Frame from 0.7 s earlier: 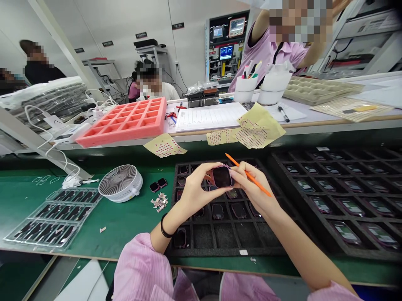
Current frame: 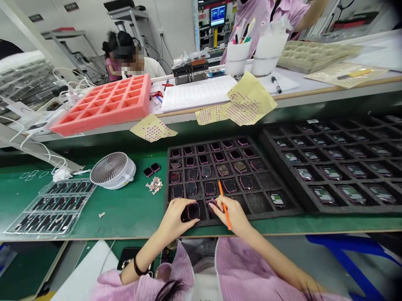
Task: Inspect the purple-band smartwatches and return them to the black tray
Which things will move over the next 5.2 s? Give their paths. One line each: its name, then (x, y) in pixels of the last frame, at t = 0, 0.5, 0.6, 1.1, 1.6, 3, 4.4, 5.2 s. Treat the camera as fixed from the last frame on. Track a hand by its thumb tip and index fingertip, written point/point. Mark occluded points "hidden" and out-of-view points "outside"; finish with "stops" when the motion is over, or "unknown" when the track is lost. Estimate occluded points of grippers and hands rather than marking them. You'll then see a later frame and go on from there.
orange plastic stick: (224, 205) (291, 200) (292, 197) (292, 188) (262, 140) (275, 132) (273, 133) (272, 134)
purple smartwatch with green screen: (276, 199) (277, 198) (277, 197) (273, 186) (211, 154) (201, 152) (197, 154) (200, 151)
left hand: (196, 216)/(196, 201) (200, 207)/(204, 199) (208, 206)/(213, 199) (246, 200)/(251, 180) (220, 163)/(215, 145) (203, 150)/(206, 142) (197, 145)/(205, 144) (208, 156)/(206, 141)
right hand: (212, 202)/(224, 211) (275, 197)/(288, 204) (273, 198)/(286, 202) (266, 187)/(286, 196) (230, 146)/(253, 154) (247, 130)/(265, 144) (244, 132)/(264, 145) (244, 133)/(263, 146)

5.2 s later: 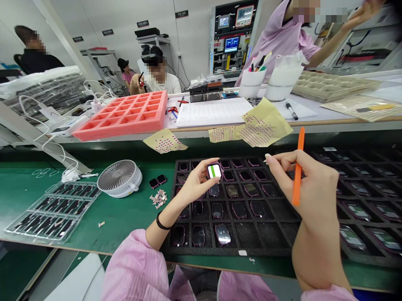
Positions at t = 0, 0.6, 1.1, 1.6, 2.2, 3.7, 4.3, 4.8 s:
orange plastic stick: (298, 166) (297, 167) (298, 167) (296, 168) (298, 168) (287, 174) (253, 204) (288, 203)
purple smartwatch with green screen: (214, 171) (212, 177) (215, 170) (210, 174) (206, 173) (210, 174) (242, 202) (278, 205)
left hand: (221, 178)/(220, 161) (221, 173)/(221, 171) (218, 177)/(217, 158) (211, 166)/(218, 165) (218, 175)/(215, 165) (222, 179)/(219, 165) (240, 214)/(251, 187) (247, 217)/(253, 198)
right hand: (265, 160)/(287, 177) (265, 161)/(285, 179) (265, 161)/(285, 179) (263, 161)/(284, 179) (264, 161)/(284, 179) (256, 166)/(276, 183) (231, 201)/(251, 207) (276, 205)/(284, 206)

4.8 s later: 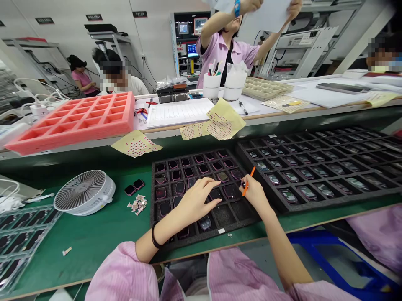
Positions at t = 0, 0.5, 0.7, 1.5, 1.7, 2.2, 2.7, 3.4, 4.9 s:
orange plastic stick: (249, 181) (220, 191) (191, 194) (101, 228) stops
stack of purple smartwatches: hidden hidden hidden (160, 170) (160, 169) (162, 164) (174, 162) (187, 159) (173, 207)
left hand: (220, 200)/(223, 183) (225, 217)/(235, 214) (194, 220)/(203, 211) (157, 184)/(161, 178) (159, 171)/(164, 167) (165, 169)/(165, 162) (178, 166)/(178, 159) (188, 164)/(191, 160) (149, 203)/(151, 197)
right hand: (242, 186)/(248, 185) (215, 212)/(214, 206) (202, 223)/(192, 198) (186, 249)/(186, 246) (186, 249)/(185, 245) (185, 249)/(184, 245) (184, 249)/(184, 245) (183, 250)/(184, 245) (171, 201)/(166, 199)

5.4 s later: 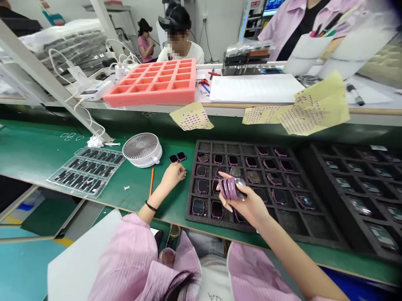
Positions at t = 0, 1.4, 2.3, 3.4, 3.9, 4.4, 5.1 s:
stack of purple smartwatches: (231, 188) (270, 198) (234, 199) (239, 193) (243, 195) (235, 192) (237, 193)
right hand: (235, 184)/(221, 173) (254, 206)/(256, 170) (235, 199)/(230, 176) (241, 193)/(238, 172) (240, 195)/(244, 173) (233, 194)/(237, 171) (240, 190)/(234, 168)

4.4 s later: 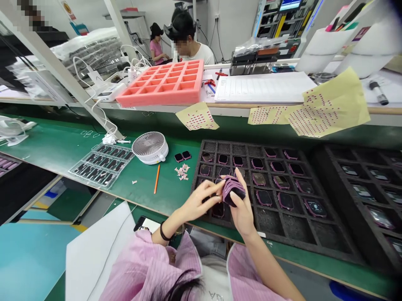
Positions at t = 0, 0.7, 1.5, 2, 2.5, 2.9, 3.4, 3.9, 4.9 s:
stack of purple smartwatches: (233, 191) (234, 191) (236, 191) (240, 192) (232, 192) (230, 190) (232, 190) (234, 189) (244, 182)
left hand: (216, 193)/(222, 179) (185, 174)/(186, 175) (230, 183)/(229, 177) (232, 187)/(233, 178) (214, 191)/(228, 184) (186, 179)/(183, 178) (204, 180)/(203, 175) (227, 188)/(228, 181) (236, 199)/(246, 176)
right hand: (231, 192)/(238, 170) (238, 189)/(235, 168) (232, 193)/(246, 172) (234, 194)/(250, 172) (226, 194)/(238, 172) (226, 193)/(236, 170) (230, 191)/(236, 169) (228, 192)/(241, 171) (235, 184)/(253, 164)

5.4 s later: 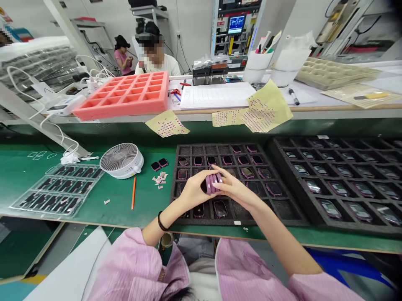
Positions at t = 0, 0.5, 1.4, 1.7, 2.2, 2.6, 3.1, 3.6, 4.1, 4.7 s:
stack of purple smartwatches: (213, 183) (216, 186) (208, 150) (199, 145) (200, 146) (199, 147) (213, 148) (223, 147) hidden hidden
left hand: (218, 190)/(219, 173) (221, 197)/(222, 177) (194, 146)/(197, 140) (186, 145)/(188, 138) (188, 150)/(190, 142) (190, 151)/(193, 143) (213, 153)/(215, 141) (203, 152)/(205, 143) (197, 149)/(194, 142) (237, 151)/(238, 146)
right hand: (213, 184)/(210, 167) (211, 191)/(209, 184) (202, 148)/(204, 147) (194, 144)/(196, 143) (195, 146)/(196, 145) (195, 147)/(196, 145) (208, 144)/(208, 146) (219, 141)/(217, 140) (209, 162)/(206, 152) (217, 185)/(211, 174)

